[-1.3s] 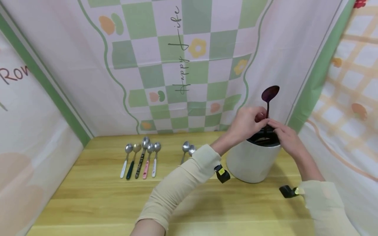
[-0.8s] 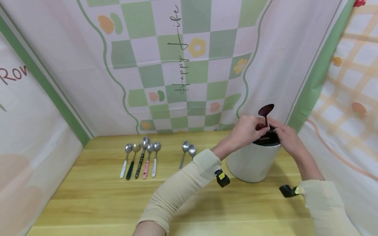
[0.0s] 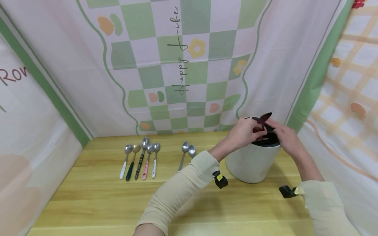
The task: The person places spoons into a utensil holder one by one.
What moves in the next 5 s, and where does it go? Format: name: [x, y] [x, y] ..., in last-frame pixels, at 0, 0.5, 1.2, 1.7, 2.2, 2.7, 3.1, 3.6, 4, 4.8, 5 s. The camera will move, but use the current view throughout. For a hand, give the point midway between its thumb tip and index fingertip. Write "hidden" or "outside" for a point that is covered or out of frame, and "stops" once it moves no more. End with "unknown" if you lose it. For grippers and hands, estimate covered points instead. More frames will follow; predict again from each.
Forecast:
left hand: [274, 134] [272, 134] [266, 136] [241, 130] [214, 138] [200, 147] [193, 154] [190, 157] [190, 158] [189, 156] [190, 153]

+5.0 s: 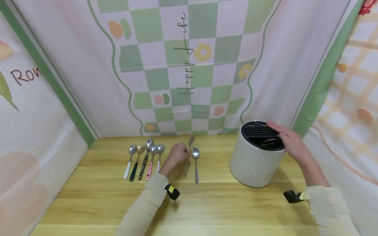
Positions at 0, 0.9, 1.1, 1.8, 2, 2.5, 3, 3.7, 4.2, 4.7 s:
plain silver spoon: [188, 155] [204, 146] [209, 143] [232, 136] [239, 132] [259, 120] [270, 116] [275, 127] [273, 125] hidden
left hand: [194, 156] [212, 148] [216, 146] [235, 138] [242, 135] [261, 125] [272, 121] [276, 134] [279, 131] [275, 138]

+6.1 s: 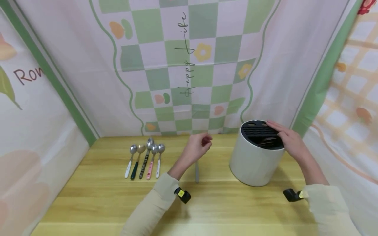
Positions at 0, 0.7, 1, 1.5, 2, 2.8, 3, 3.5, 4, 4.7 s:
plain silver spoon: [197, 169] [197, 169] [197, 164] [196, 164] [198, 163] [206, 155] [209, 152] [219, 144] [231, 133] [250, 120]
left hand: [220, 142] [205, 161] [203, 164] [204, 167] [205, 165] [215, 154] [218, 152] [228, 145] [240, 136] [258, 124]

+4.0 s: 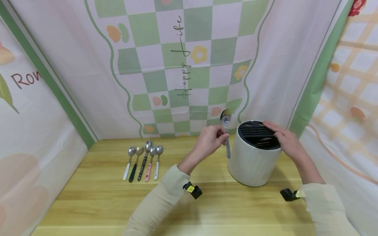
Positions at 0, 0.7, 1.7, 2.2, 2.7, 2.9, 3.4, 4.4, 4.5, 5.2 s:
plain silver spoon: [227, 133] [244, 120] [265, 122] hidden hidden hidden hidden hidden hidden hidden
left hand: [236, 136] [254, 124] [273, 128] [275, 134] [271, 135] [266, 134] [244, 134] [181, 148] [177, 149] [152, 157]

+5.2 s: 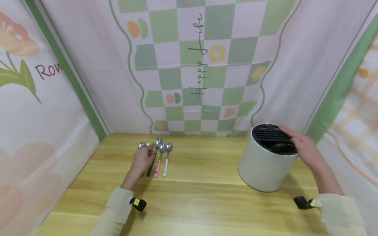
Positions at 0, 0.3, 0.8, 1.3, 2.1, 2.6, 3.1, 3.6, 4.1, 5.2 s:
spoon with black patterned handle: [154, 157] [155, 156] [155, 155] [155, 150] [173, 135] [193, 130] [224, 123] [251, 116] [267, 114] [258, 126]
left hand: [162, 154] [161, 158] [162, 160] [163, 156] [182, 145] [201, 140] [231, 135] [259, 129] [275, 125] [269, 137]

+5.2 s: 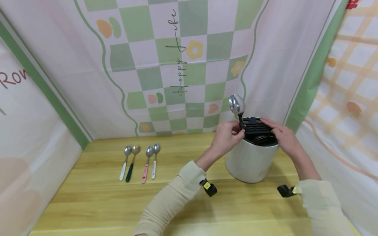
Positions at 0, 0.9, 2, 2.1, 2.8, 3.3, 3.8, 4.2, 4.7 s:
spoon with pink handle: [146, 165] [146, 165] [146, 165] [146, 165] [146, 165] [142, 161] [140, 163] [145, 157] [163, 149]
left hand: [251, 131] [238, 135] [181, 151] [176, 153] [156, 163] [155, 172] [154, 173] [159, 167] [175, 158]

